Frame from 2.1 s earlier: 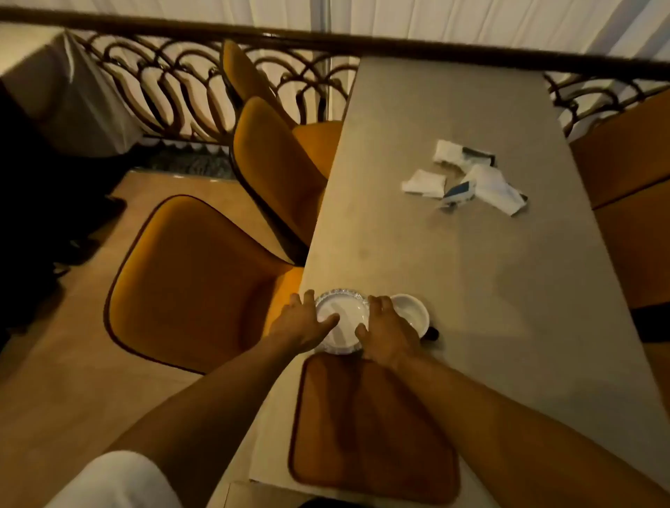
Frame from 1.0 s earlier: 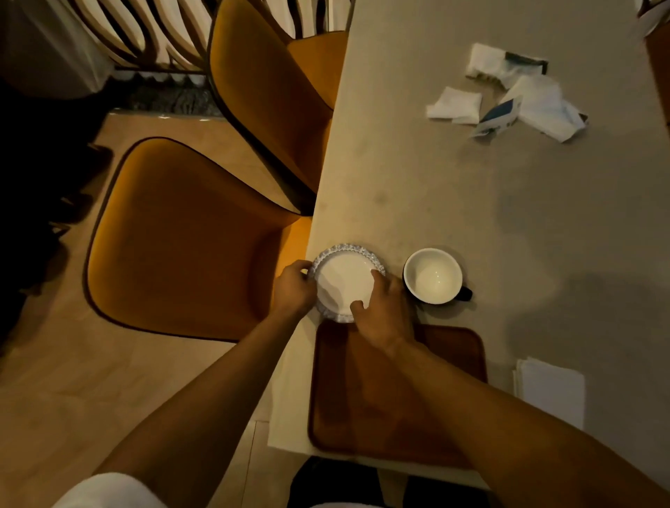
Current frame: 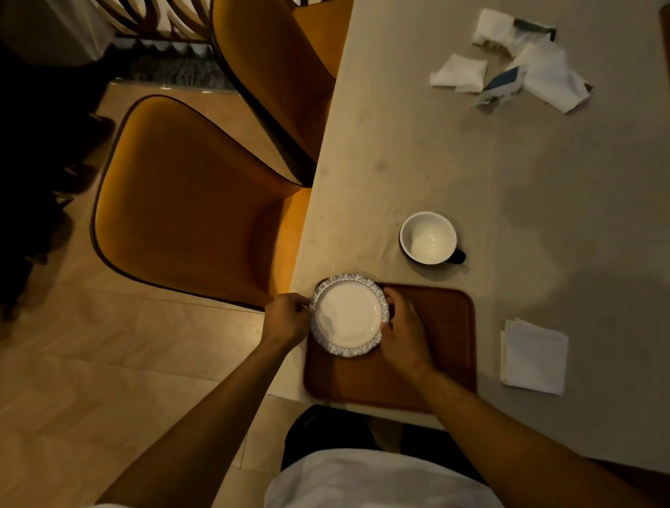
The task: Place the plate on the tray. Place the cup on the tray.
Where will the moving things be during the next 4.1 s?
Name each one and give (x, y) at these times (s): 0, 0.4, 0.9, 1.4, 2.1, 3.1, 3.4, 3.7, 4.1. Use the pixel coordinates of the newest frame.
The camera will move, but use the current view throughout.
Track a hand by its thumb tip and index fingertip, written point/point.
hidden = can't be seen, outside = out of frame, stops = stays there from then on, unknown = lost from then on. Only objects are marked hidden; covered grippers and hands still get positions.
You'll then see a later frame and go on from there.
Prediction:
black cup with white interior: (428, 239) (428, 239) (428, 239) (428, 238) (440, 259) (436, 305) (438, 305) (445, 306) (447, 306)
left hand: (307, 309)/(308, 301) (303, 313)/(306, 302) (304, 286)/(300, 285) (379, 194)/(411, 220) (393, 223)/(415, 245) (373, 267)/(398, 294) (378, 267)/(399, 295) (388, 266)/(408, 293) (390, 268)/(409, 291)
right hand: (382, 321)/(384, 290) (390, 326)/(385, 308) (403, 307)/(409, 287) (468, 227)/(448, 236) (486, 243)/(461, 246) (513, 301)/(483, 307) (506, 301)/(480, 306) (501, 299)/(481, 304) (505, 301)/(488, 302)

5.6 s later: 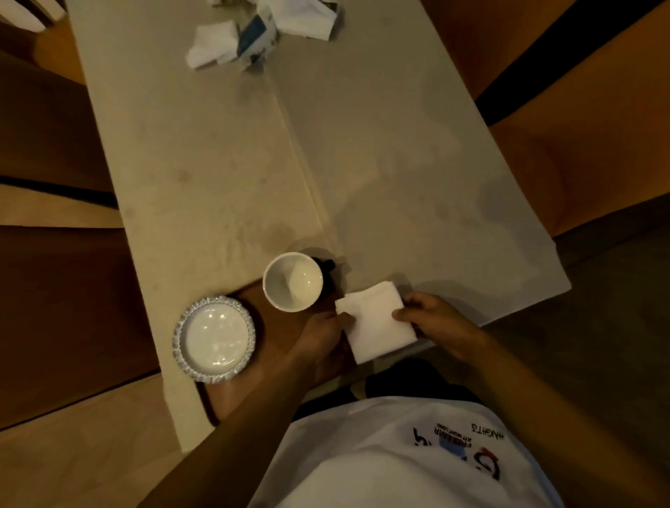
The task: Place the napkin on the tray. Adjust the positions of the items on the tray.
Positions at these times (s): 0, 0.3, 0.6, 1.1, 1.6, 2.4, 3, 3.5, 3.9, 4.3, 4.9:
white plate with patterned rim: (214, 338) (214, 338) (214, 338) (214, 338) (214, 338) (214, 338) (214, 338) (213, 339) (213, 340) (216, 348) (226, 378)
folded white napkin: (375, 322) (324, 343) (305, 349) (305, 347) (306, 347) (315, 346) (310, 348) stops
left hand: (356, 321)/(353, 311) (300, 344)/(300, 340) (277, 351)/(280, 348) (274, 356)/(279, 343) (299, 372)/(279, 330) (306, 369)/(290, 325) (253, 364)/(253, 351) (183, 360)/(176, 336) (178, 359)/(179, 337) (183, 366)/(179, 345) (193, 394)/(189, 372)
right hand: (391, 313)/(388, 305) (349, 330)/(345, 330) (332, 337)/(326, 335) (340, 336)/(332, 323) (337, 351)/(319, 303) (347, 351)/(332, 302) (279, 344)/(272, 334) (250, 331)/(233, 297) (255, 336)/(236, 301) (258, 345)/(237, 308) (261, 376)/(248, 338)

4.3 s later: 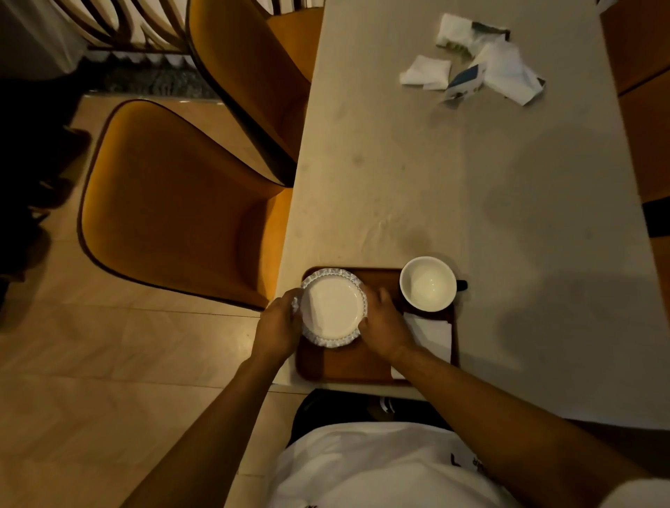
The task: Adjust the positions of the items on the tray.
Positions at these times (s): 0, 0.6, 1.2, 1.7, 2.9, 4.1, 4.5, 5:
white plate with patterned rim: (332, 307) (330, 336) (329, 345) stops
black cup with white interior: (428, 284) (428, 284) (428, 284) (428, 284) (427, 285) (388, 290) stops
left hand: (299, 307)/(303, 289) (297, 335)/(302, 315) (298, 344)/(300, 323) (295, 339)/(296, 322) (412, 299)/(410, 270) (374, 298)/(368, 273) (370, 297)/(366, 272) (359, 281)/(363, 266)
right hand: (370, 322)/(363, 283) (362, 350)/(361, 313) (357, 360)/(359, 324) (365, 344)/(363, 324) (456, 294)/(446, 269) (415, 294)/(408, 273) (411, 293)/(406, 273) (442, 288)/(448, 274)

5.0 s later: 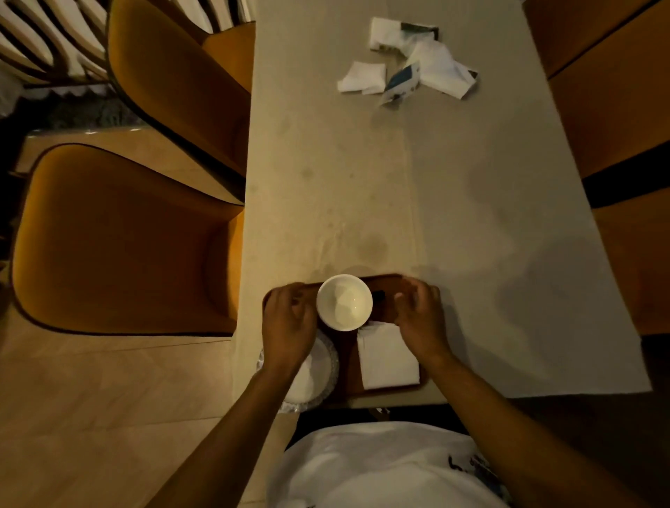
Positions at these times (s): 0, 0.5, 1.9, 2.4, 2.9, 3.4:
folded white napkin: (388, 356) (389, 351) (379, 345) stops
left hand: (313, 300)/(315, 285) (385, 373)/(397, 353) (395, 385)/(383, 346) stops
right hand: (399, 293)/(404, 278) (385, 370)/(405, 341) (392, 378)/(385, 326) (393, 380)/(394, 326) (395, 379)/(405, 340) (397, 372)/(404, 341)

